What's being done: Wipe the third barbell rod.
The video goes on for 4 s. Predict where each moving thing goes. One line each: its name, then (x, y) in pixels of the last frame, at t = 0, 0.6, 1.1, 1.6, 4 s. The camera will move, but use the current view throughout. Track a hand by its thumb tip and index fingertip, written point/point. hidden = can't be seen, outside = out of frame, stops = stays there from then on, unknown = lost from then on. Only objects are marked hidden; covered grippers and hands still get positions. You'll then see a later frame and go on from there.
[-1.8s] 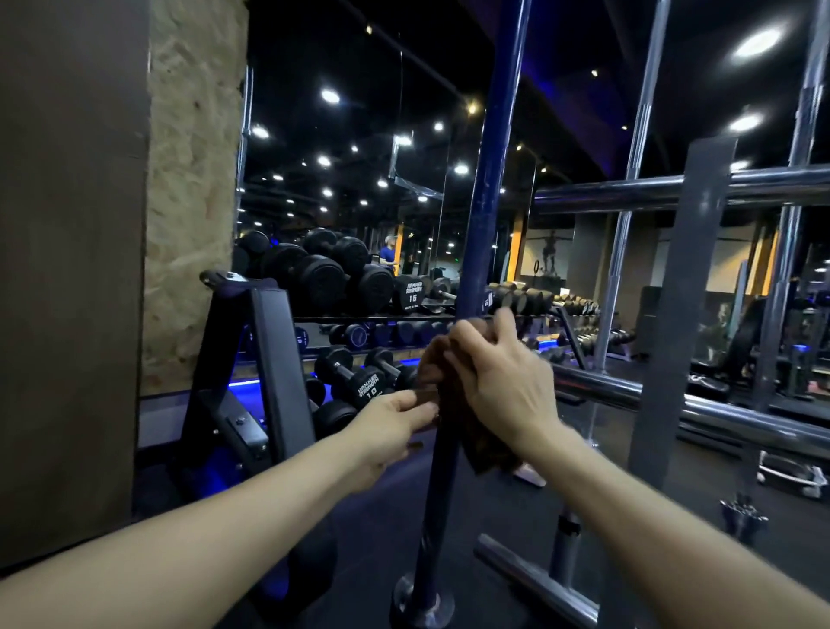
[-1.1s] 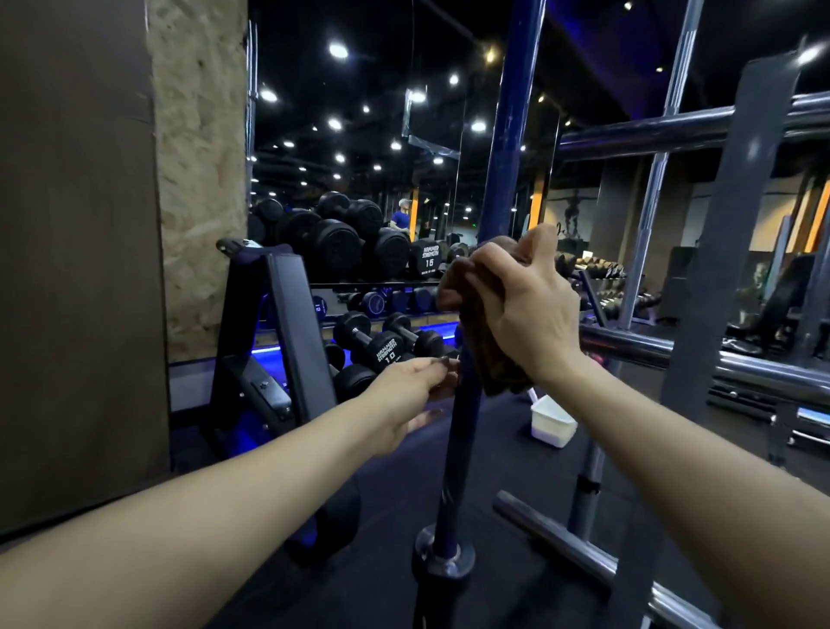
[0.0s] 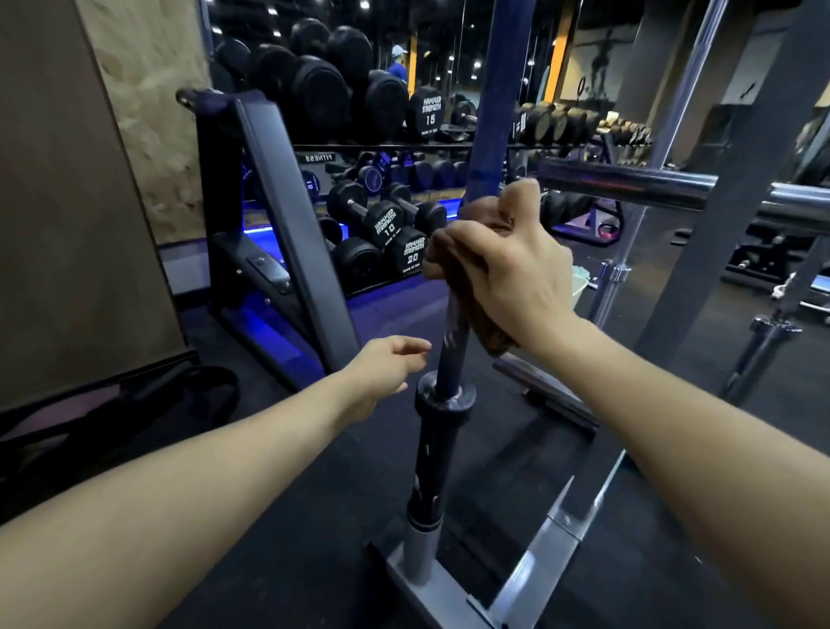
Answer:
brown cleaning cloth: (469, 278) (465, 329) (459, 340) (455, 365) (447, 383)
left hand: (426, 359)/(434, 349) (442, 412)/(447, 387) (449, 408)/(447, 394) (452, 410)/(440, 396) (441, 414)/(438, 389)
right hand: (443, 236)/(453, 233) (438, 300)/(447, 283) (433, 316)/(448, 298) (461, 345)/(454, 312) (444, 343)/(437, 331)

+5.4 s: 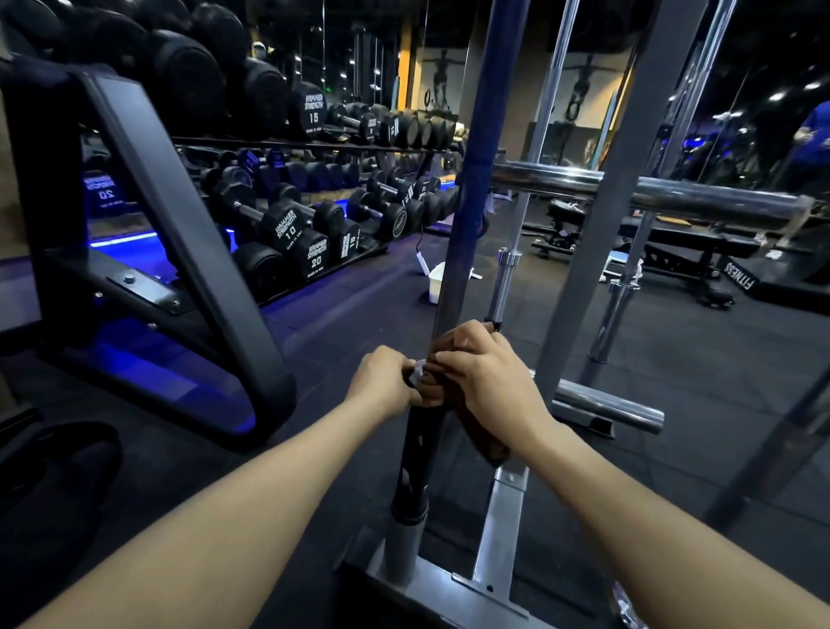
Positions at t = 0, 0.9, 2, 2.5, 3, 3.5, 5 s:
brown cleaning cloth: (467, 405) (464, 346) (451, 393) (479, 399) (468, 333) (451, 232) (484, 159)
left hand: (429, 400)/(422, 384) (439, 399)/(422, 387) (431, 394)/(423, 380) (470, 358)/(469, 349) (448, 301)/(465, 317) (391, 300)/(406, 320) (463, 323)/(444, 314)
right hand: (440, 370)/(435, 366) (470, 294)/(458, 284) (438, 348)/(433, 341) (461, 344)/(466, 333) (443, 351)/(450, 267) (432, 276)/(435, 218) (475, 165)/(462, 138)

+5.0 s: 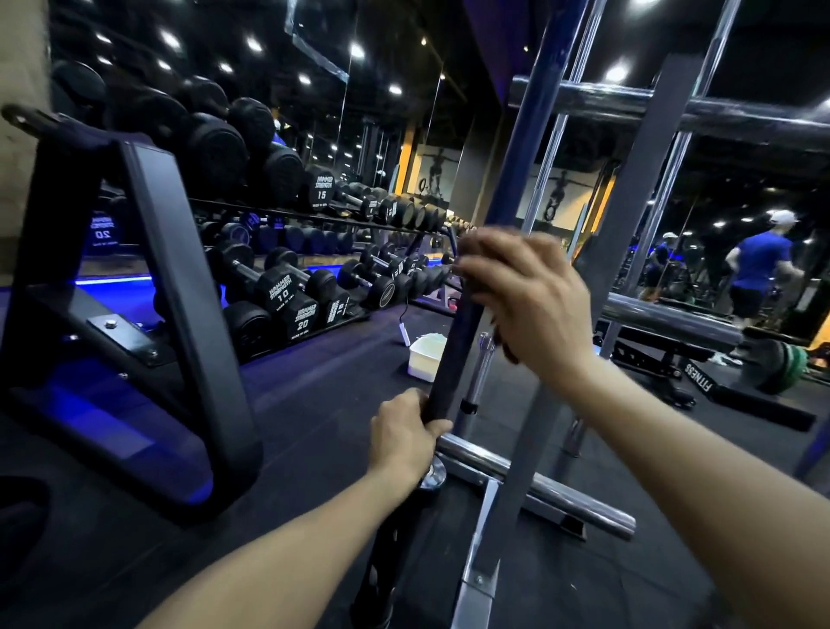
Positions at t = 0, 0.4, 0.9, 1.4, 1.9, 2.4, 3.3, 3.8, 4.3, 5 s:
brown cleaning cloth: (482, 279) (451, 363) (470, 316) (478, 293) (487, 262) (494, 268) (469, 250) (451, 372) (443, 404) (439, 420)
left hand: (449, 415)/(431, 404) (443, 422)/(433, 409) (447, 422)/(426, 410) (447, 422)/(433, 406) (459, 370)/(445, 359) (455, 370)/(445, 359) (455, 368)/(447, 350) (404, 435)/(395, 403) (416, 492)/(405, 456) (416, 495)/(409, 449)
right hand: (474, 282)/(465, 259) (445, 385)/(431, 374) (461, 326)/(448, 311) (468, 307)/(451, 283) (500, 272)/(474, 247) (485, 257)/(467, 230) (473, 259)/(462, 223) (423, 407)/(407, 386) (418, 441)/(400, 415) (442, 423)/(431, 410)

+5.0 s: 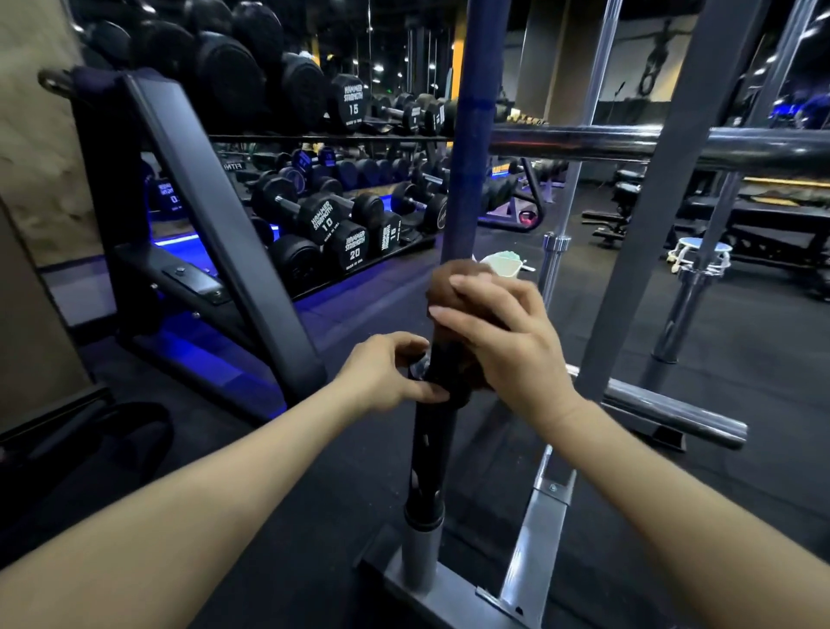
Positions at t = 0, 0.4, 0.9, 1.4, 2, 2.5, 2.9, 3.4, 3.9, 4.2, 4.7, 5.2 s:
brown cleaning cloth: (454, 311) (488, 387) (462, 370) (495, 398) (493, 393) (497, 403) (501, 419) (495, 433) (489, 434) (525, 441) (517, 439) (509, 433)
left hand: (441, 399)/(435, 352) (447, 398)/(434, 348) (434, 395)/(432, 352) (453, 402)/(430, 348) (451, 403)/(431, 352) (456, 403)/(429, 347) (446, 397)/(425, 346) (423, 406)/(416, 348) (417, 396)/(412, 349) stops
right hand: (460, 316)/(442, 300) (481, 379)/(460, 363) (450, 338)/(457, 315) (494, 379)/(469, 346) (464, 342)/(443, 337) (474, 351)/(456, 339) (477, 378)/(456, 369) (456, 386)/(438, 383) (430, 382)/(418, 384) (481, 390)/(466, 391) (475, 382)/(459, 387) (456, 374)/(448, 374)

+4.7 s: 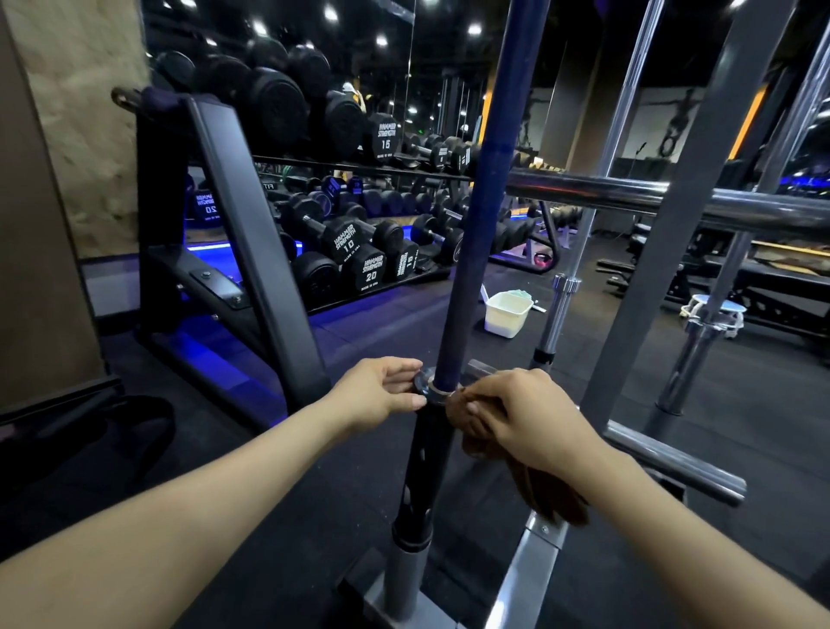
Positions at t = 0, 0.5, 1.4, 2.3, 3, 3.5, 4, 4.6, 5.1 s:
brown cleaning cloth: (508, 457) (502, 450) (473, 434) (467, 444) (504, 450) (502, 483) (477, 455) (463, 476) (451, 478)
left hand: (419, 408)/(420, 366) (419, 410)/(418, 368) (412, 393)/(420, 373) (404, 376)/(419, 373) (415, 390)/(421, 372) (423, 403)/(417, 371) (427, 404)/(415, 367) (424, 407)/(413, 372) (417, 402)/(416, 371)
right hand: (474, 398)/(458, 402) (457, 389)/(448, 389) (436, 368)/(420, 368) (434, 370)/(426, 377) (492, 374)/(481, 377) (495, 416)/(482, 407) (475, 388)/(464, 378) (432, 399)/(440, 389) (453, 395)/(451, 389)

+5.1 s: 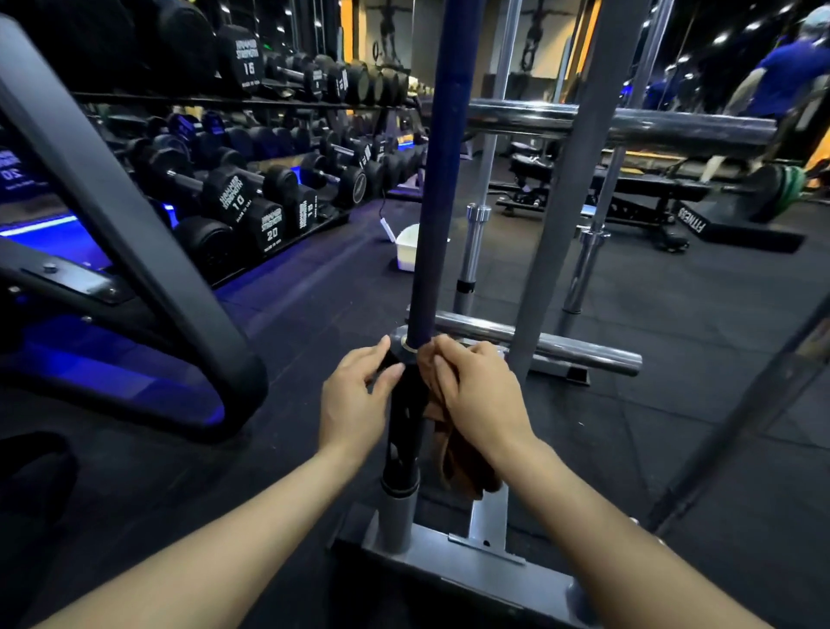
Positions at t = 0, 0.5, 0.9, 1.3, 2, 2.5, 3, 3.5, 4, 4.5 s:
brown cleaning cloth: (451, 428) (464, 462) (442, 441) (424, 451) (426, 494) (420, 485) (416, 492) (410, 499) (401, 496) (404, 483)
left hand: (396, 365)/(386, 334) (388, 370)/(383, 334) (391, 399)/(389, 378) (387, 395)/(400, 384) (384, 408)/(390, 388) (393, 413)/(394, 389) (389, 427)/(391, 401) (391, 428)/(391, 401) (389, 426)/(395, 403) (366, 422)/(389, 411)
right hand: (436, 351)/(429, 344) (427, 412)/(409, 393) (433, 410)/(433, 390) (424, 405)/(425, 374) (414, 437)/(413, 435) (421, 427)/(419, 411) (410, 445)/(415, 425) (402, 454)/(414, 436) (396, 461)/(413, 438) (402, 450)/(413, 424)

